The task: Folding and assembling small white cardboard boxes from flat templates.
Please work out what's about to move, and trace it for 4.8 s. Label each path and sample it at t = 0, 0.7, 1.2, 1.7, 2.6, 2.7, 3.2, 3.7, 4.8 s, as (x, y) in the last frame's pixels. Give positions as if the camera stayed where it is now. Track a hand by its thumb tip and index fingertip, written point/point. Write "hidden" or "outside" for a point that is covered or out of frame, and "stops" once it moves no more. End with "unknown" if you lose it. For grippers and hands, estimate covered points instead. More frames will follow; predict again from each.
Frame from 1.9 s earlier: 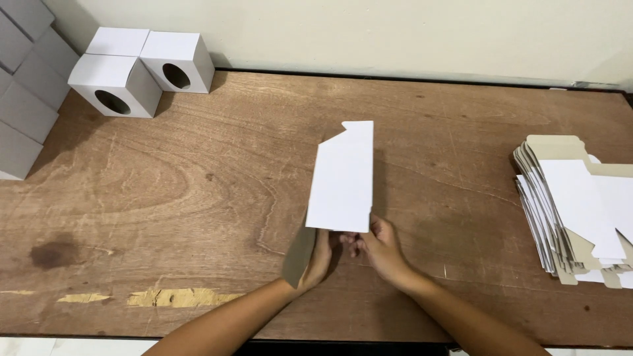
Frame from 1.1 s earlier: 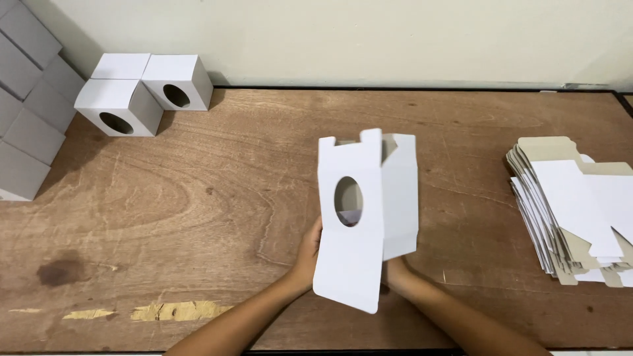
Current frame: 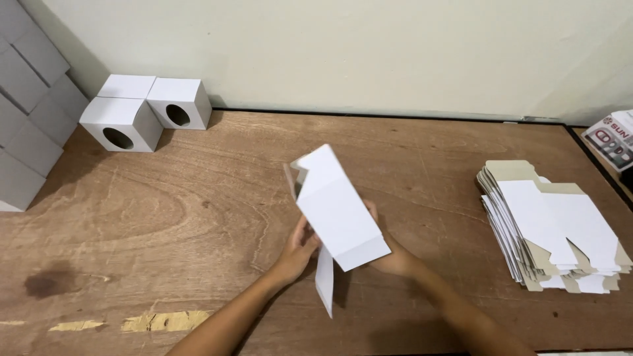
white cardboard box template with oval window: (336, 213) (354, 217) (361, 226) (359, 236) (361, 229) (361, 223) (360, 234) (334, 237) (356, 244)
left hand: (324, 230)/(315, 199) (324, 244)/(315, 209) (339, 286)/(335, 223) (341, 305)/(356, 236) (305, 229)/(307, 230) (303, 234)/(308, 226) (314, 239)/(308, 234) (313, 251)/(310, 250) (326, 257)/(340, 250)
right hand: (349, 223)/(359, 201) (378, 244)/(371, 234) (381, 242)/(413, 206) (369, 264)/(394, 211) (373, 261)/(378, 238) (369, 257)/(372, 234) (369, 269)/(388, 248) (362, 277)/(368, 251) (359, 267)/(364, 286)

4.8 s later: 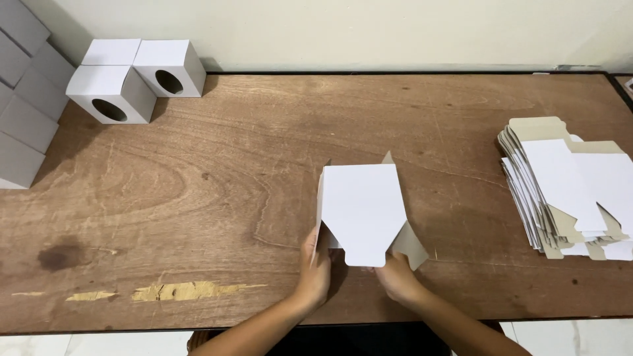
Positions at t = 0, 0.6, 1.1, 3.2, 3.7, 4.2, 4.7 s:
white cardboard box template with oval window: (362, 212) (375, 224) (371, 225) (362, 237) (361, 231) (352, 233) (364, 204)
left hand: (329, 227)/(344, 218) (352, 254)/(363, 271) (337, 247)/(344, 282) (345, 303)/(338, 317) (351, 304)/(346, 323) (344, 257)/(341, 265) (351, 226)/(349, 218)
right hand: (365, 235)/(371, 254) (359, 248)/(358, 263) (359, 248)/(357, 273) unknown

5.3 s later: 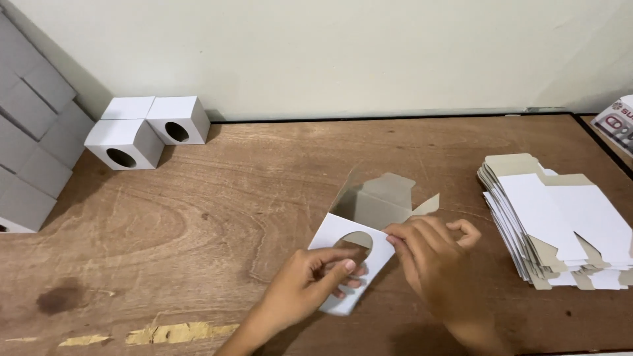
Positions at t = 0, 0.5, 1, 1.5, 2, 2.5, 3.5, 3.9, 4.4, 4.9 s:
white cardboard box template with oval window: (366, 235) (358, 251) (348, 248) (352, 253) (356, 245) (354, 238) (358, 226) (357, 220) (355, 236) (352, 240)
left hand: (354, 267)/(361, 268) (345, 259)/(337, 253) (355, 265)/(330, 272) (354, 269)/(326, 277) (357, 270)/(334, 272) (348, 260)/(337, 261) (339, 247)/(338, 259) (334, 240)/(333, 251) (351, 271)/(355, 272) (349, 272)/(359, 268)
right hand: (389, 241)/(387, 238) (384, 262)/(373, 259) (363, 266)/(372, 265) (361, 269)/(374, 270) (363, 268)/(374, 269) (361, 268)/(366, 257) (363, 259)/(359, 251) (362, 254)/(361, 248) (360, 276)/(358, 241) (367, 288)/(364, 249)

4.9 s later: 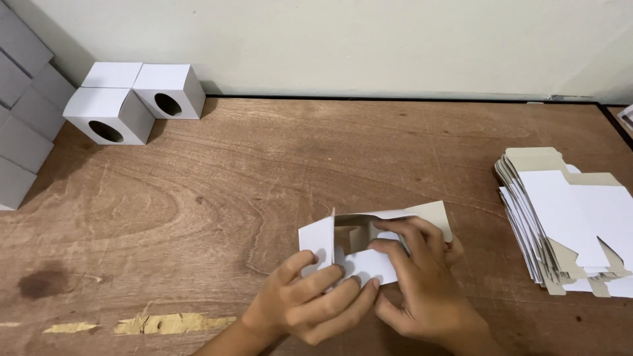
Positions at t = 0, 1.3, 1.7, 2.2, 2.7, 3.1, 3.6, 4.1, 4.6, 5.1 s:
white cardboard box template with oval window: (364, 244) (365, 260) (364, 253) (348, 196) (335, 205) (384, 194) (351, 213) (362, 215) stops
left hand: (363, 287)/(374, 283) (365, 300)/(361, 265) (337, 259)/(310, 210) (309, 227)/(289, 168) (332, 238)/(346, 239) (353, 257)/(343, 243) (338, 246)/(357, 241) (349, 248)/(357, 245) (356, 252)/(355, 257) (359, 257)/(356, 258)
right hand: (376, 295)/(375, 252) (372, 283)/(380, 282) (388, 300)/(376, 305) (355, 286)/(369, 263) (361, 258)/(366, 246) (404, 246)/(398, 237) (392, 246)/(380, 243) (372, 252)/(376, 241) (372, 261)/(377, 252) (370, 261)/(370, 251)

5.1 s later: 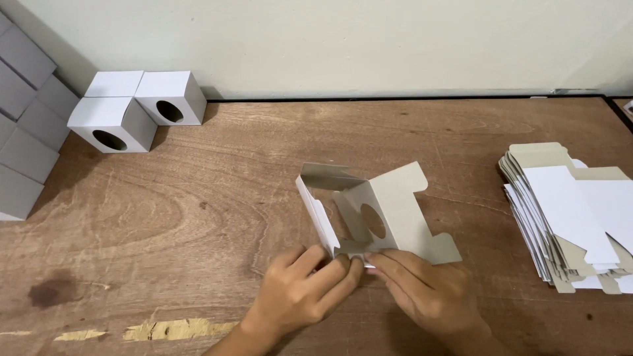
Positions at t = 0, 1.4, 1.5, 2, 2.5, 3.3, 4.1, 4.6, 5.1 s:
white cardboard box template with oval window: (364, 218) (379, 216) (387, 221) (387, 237) (350, 211) (360, 213) (351, 221) (380, 208) (355, 223)
left hand: (360, 261)/(357, 262) (364, 269)/(350, 218) (372, 278)/(360, 223) (362, 275)/(361, 256) (359, 259)/(342, 248) (360, 257)/(337, 266) (362, 254)/(365, 252) (365, 259)/(363, 229) (356, 247)/(368, 255)
right hand: (372, 265)/(372, 255) (432, 251)/(419, 249) (441, 254)/(428, 253) (461, 287)/(452, 263) (398, 279)/(390, 276) (376, 256)/(382, 236) (381, 260)/(374, 250) (427, 251)/(389, 245) (377, 260)/(379, 258)

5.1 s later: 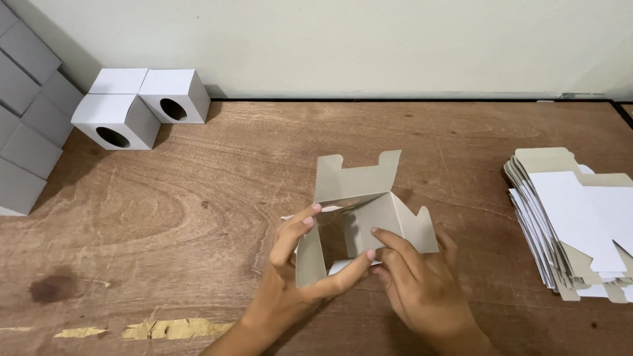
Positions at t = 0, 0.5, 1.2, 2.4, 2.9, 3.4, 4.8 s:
white cardboard box template with oval window: (359, 225) (368, 225) (369, 220) (381, 216) (374, 214) (370, 217) (376, 223)
left hand: (360, 250)/(372, 258) (368, 270)/(367, 247) (361, 266)/(346, 273) (370, 265)/(383, 260) (347, 249)/(351, 248) (350, 244)/(354, 252) (351, 256)/(341, 241)
right hand: (380, 263)/(383, 261) (383, 257)/(390, 265) (377, 260)/(383, 260) (394, 252)/(394, 255) (389, 252)/(387, 249) (395, 254)/(377, 244) (403, 284)/(415, 238)

